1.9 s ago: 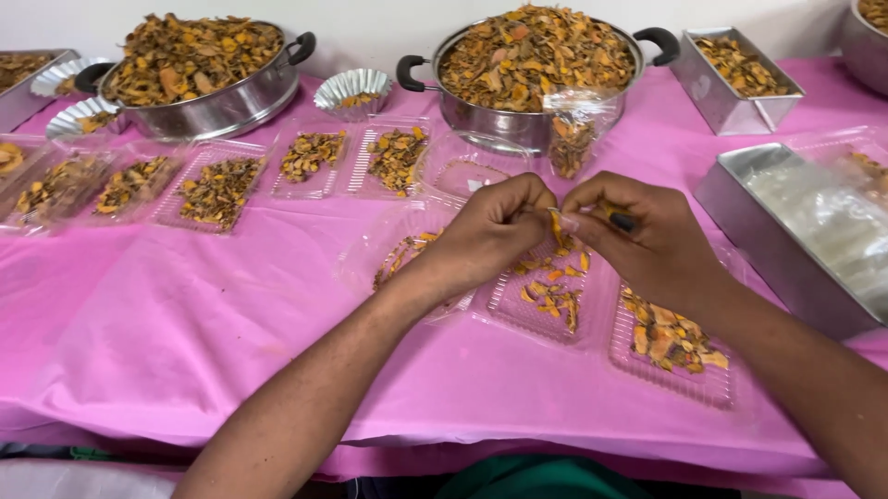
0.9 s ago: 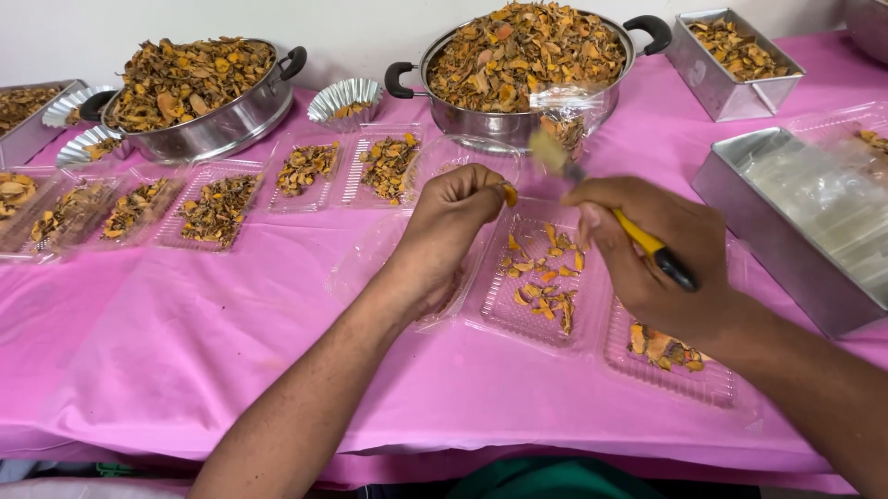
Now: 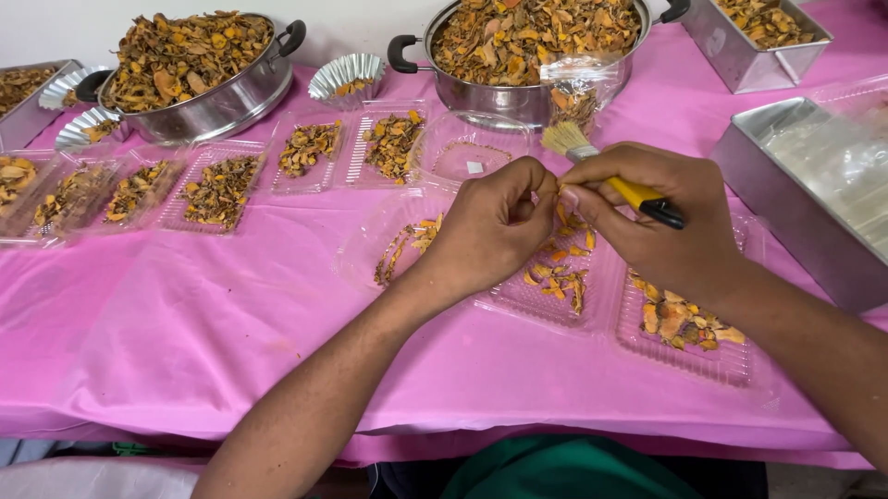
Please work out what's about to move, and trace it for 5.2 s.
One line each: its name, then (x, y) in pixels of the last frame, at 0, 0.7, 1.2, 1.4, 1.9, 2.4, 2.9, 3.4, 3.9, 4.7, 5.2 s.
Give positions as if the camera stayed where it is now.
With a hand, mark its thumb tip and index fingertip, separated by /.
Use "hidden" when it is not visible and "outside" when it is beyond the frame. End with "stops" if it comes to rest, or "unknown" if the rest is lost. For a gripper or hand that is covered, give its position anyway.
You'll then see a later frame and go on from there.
yellow-handled paintbrush: (612, 176) (630, 215) (610, 198) (606, 187) (586, 200) (597, 190) (602, 184) (618, 173) (613, 223) (603, 170) (613, 172)
dried turmeric slice: (559, 191) (525, 167) hidden hidden hidden hidden hidden hidden hidden hidden hidden
dried turmeric slice: hidden hidden hidden hidden hidden (546, 215) (546, 217) (549, 211) (509, 173) (554, 200) (560, 194)
left hand: (548, 208)/(538, 220) (531, 191)/(503, 197) (469, 179)/(470, 175) (460, 231)/(436, 226) (477, 200)/(464, 199) (520, 203)/(524, 214) (541, 225)/(546, 229) (540, 214)/(545, 223) (511, 192)/(490, 196) (543, 207)/(540, 215) (552, 196)/(550, 208)
right hand: (565, 193)/(560, 181) (611, 196)/(600, 183) (585, 197)/(561, 197) (598, 211)/(571, 212) (573, 246)/(573, 242) (560, 223)/(546, 219) (555, 226)/(549, 207) (582, 193)/(564, 185) (607, 225)/(567, 215) (568, 206)/(563, 181) (564, 195)/(563, 191)

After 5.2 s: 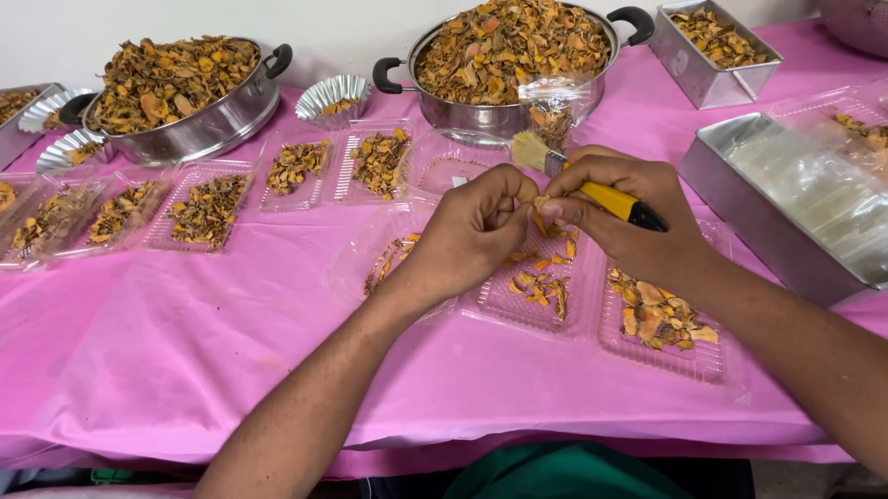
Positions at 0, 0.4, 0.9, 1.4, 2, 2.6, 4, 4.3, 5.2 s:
yellow-handled paintbrush: (588, 184) (584, 178) (602, 211) (552, 227) (552, 233) (574, 200) (595, 232) (561, 203) (599, 184)
dried turmeric slice: (540, 205) (524, 192) (495, 173) hidden hidden hidden hidden hidden hidden
dried turmeric slice: hidden hidden hidden hidden hidden (528, 205) (486, 179) (509, 196) (521, 199)
left hand: (532, 208)/(531, 219) (513, 210)/(503, 211) (497, 187)/(495, 188) (428, 247)/(419, 254) (495, 212)/(492, 215) (523, 220)/(527, 220) (483, 193)/(464, 199) (502, 213)/(494, 215) (506, 220)/(490, 215)
right hand: (543, 206)/(543, 202) (569, 198)/(547, 167) (587, 209)/(560, 183) (550, 266)/(523, 255) (535, 261)/(523, 259) (540, 220)/(531, 219) (571, 226)/(537, 215) (535, 224)/(526, 199) (569, 178)/(557, 151)

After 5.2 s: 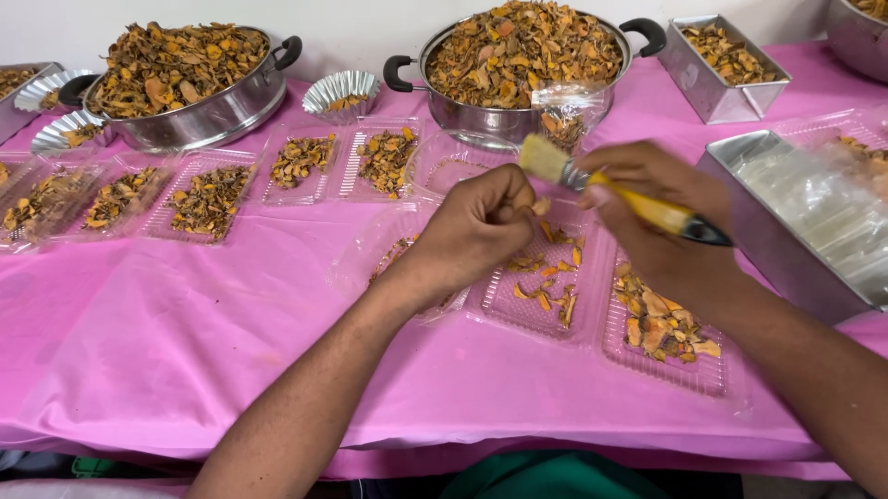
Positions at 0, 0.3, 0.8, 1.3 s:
yellow-handled paintbrush: (622, 195) (610, 245) (595, 200) (558, 236)
dried turmeric slice: (541, 207) (507, 173) hidden hidden
left hand: (524, 227)/(510, 221) (496, 192)/(488, 199) (441, 205)/(444, 187) (439, 219)/(441, 204)
right hand: (591, 188)/(581, 161) (580, 238)/(551, 225) (586, 216)/(548, 211) (533, 279)/(521, 273)

